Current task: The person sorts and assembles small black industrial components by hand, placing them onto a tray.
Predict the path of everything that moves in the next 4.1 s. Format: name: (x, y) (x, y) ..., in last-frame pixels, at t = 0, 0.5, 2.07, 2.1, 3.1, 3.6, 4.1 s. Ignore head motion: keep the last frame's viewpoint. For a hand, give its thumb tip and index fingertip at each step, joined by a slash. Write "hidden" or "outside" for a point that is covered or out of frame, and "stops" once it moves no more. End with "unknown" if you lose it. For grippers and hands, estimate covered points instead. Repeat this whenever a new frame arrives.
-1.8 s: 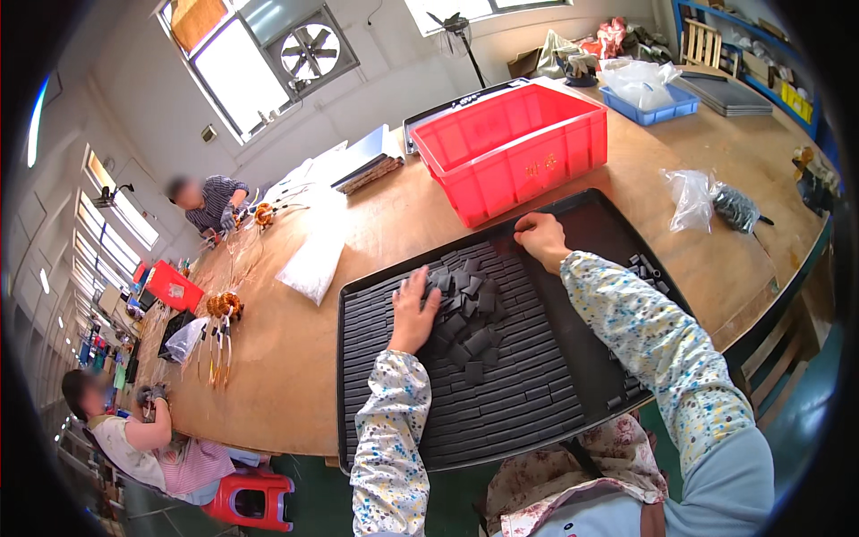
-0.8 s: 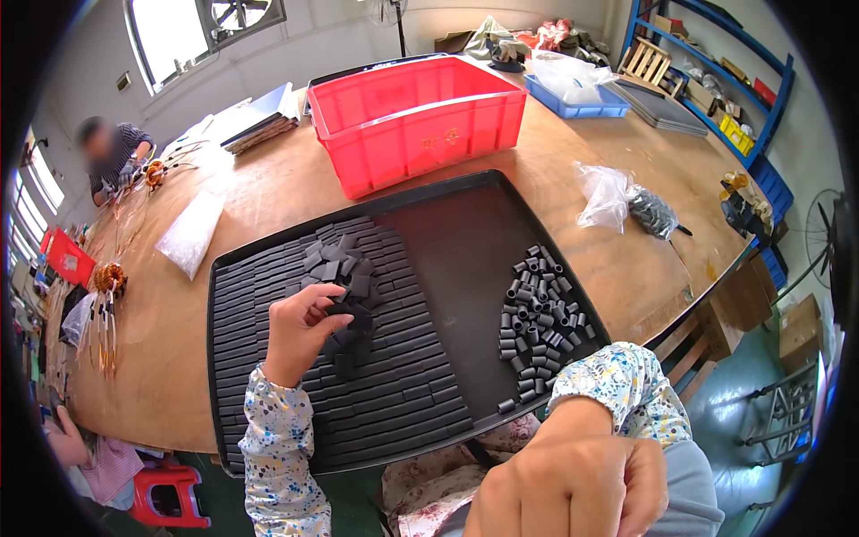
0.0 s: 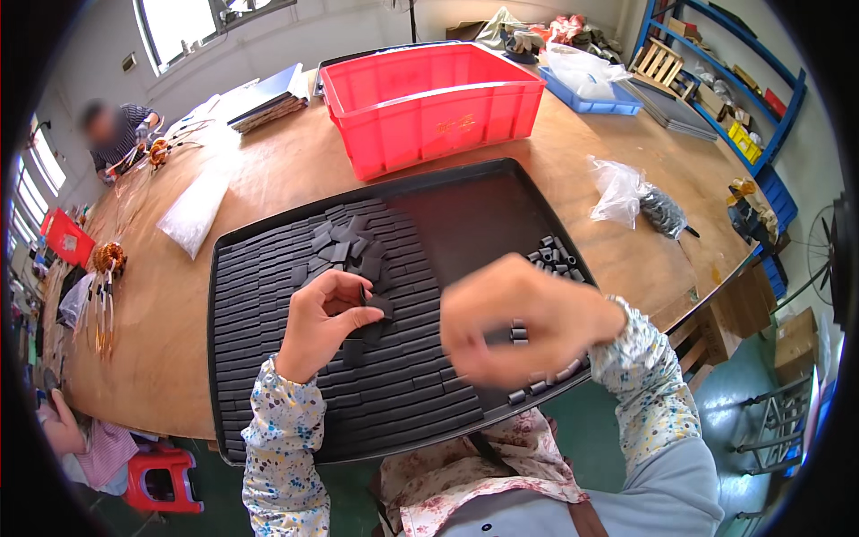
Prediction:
flat black sleeve: (366, 295) (387, 316) (424, 333) (424, 333) (402, 203) (405, 205) hidden
flat black sleeve: hidden hidden hidden hidden (380, 312) (387, 310) (398, 317)
left hand: (375, 308)/(363, 295) (393, 328)/(385, 313) (430, 341)/(432, 333) (431, 342)/(433, 333) (391, 319)/(389, 300) (393, 315)/(389, 306) (403, 326)/(399, 307)
right hand: (471, 377)/(492, 365) (533, 307)/(516, 302) (440, 334)/(425, 330) (440, 335)/(425, 329) (410, 192)/(410, 190) (405, 208)/(406, 197) (525, 300)/(518, 286)

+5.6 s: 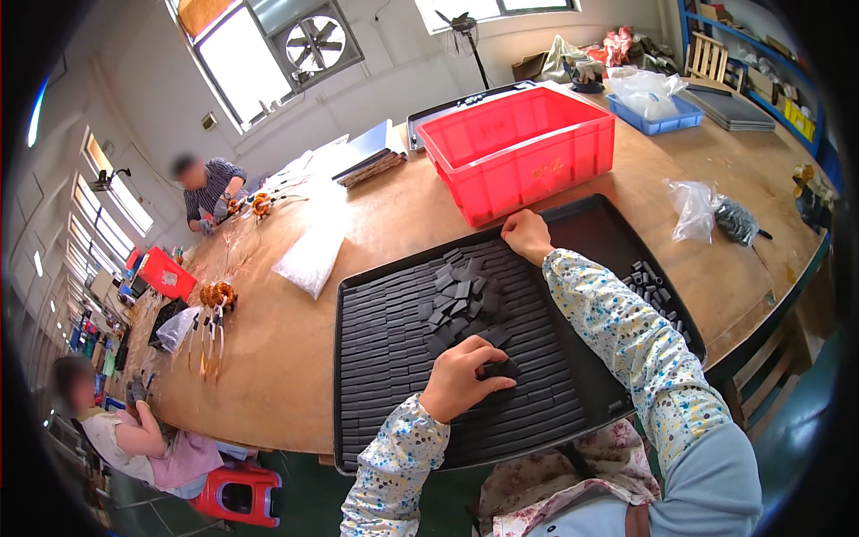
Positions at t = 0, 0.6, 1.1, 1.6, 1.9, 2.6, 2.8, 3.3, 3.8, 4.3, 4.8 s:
flat black sleeve: (501, 369) (505, 357) (511, 357) (542, 391) (549, 397) (600, 388) (594, 412) (589, 414) (589, 414) hidden hidden
flat black sleeve: hidden hidden hidden hidden hidden hidden (441, 355) (462, 362) (542, 403) stops
small dark gray tube: hidden (611, 403) (592, 399) (572, 395) (559, 393) hidden hidden hidden hidden hidden hidden
left hand: (512, 382)/(502, 359) (515, 366)/(508, 350) (516, 365)/(506, 365) (546, 401)/(541, 387) (549, 405)/(544, 398) (506, 371)/(508, 352) (451, 364)/(450, 343) (458, 361)/(449, 364) (541, 411)/(544, 397) (544, 407)/(544, 392) (541, 420)/(539, 408)
right hand: (504, 231)/(505, 232) (618, 397)/(600, 401) (606, 416)/(601, 410) (594, 387)/(597, 377) (565, 388)/(569, 380) (600, 392)/(602, 384) (602, 402)/(603, 399) (622, 373)/(621, 360) (617, 369)/(603, 358) (565, 418)/(554, 396) (567, 390)/(570, 380)

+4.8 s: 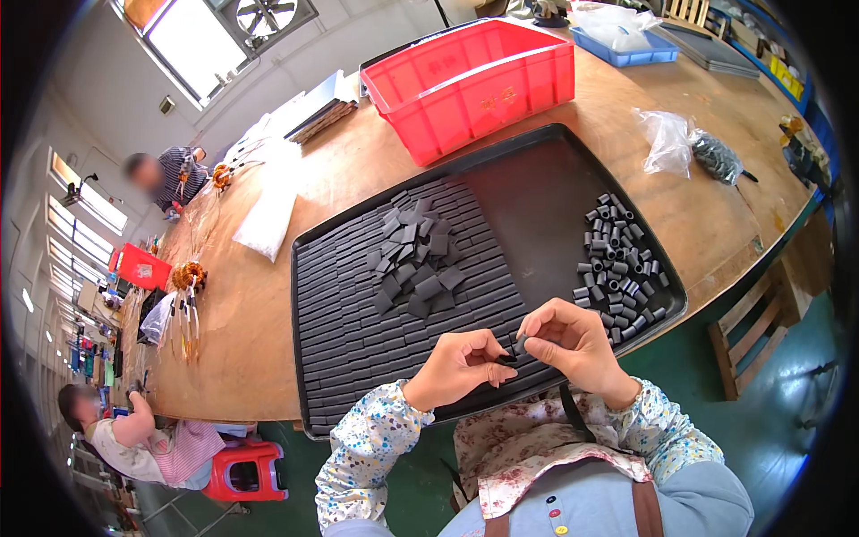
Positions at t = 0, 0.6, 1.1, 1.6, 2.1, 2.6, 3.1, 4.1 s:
flat black sleeve: (507, 357) (514, 357) (554, 355) (557, 353) (557, 353) (557, 353) hidden hidden
flat black sleeve: hidden hidden (373, 306) (464, 347) (505, 355) (509, 360) (515, 358) (574, 340)
small dark gray tube: hidden hidden hidden hidden (576, 282) (576, 298) (521, 354) hidden
left hand: (505, 374)/(502, 361) (509, 369)/(510, 357) (387, 313)/(376, 295) (468, 348)/(449, 353) (508, 366)/(502, 347) (510, 374)/(504, 364) (510, 376)/(515, 357) (420, 317)/(406, 300)
right hand: (527, 343)/(530, 332) (525, 360)/(525, 353) (560, 350)/(561, 343) (583, 317)/(574, 302) (592, 308)/(579, 298) (576, 301)/(574, 289) (529, 360)/(530, 347) (567, 331)/(566, 326)

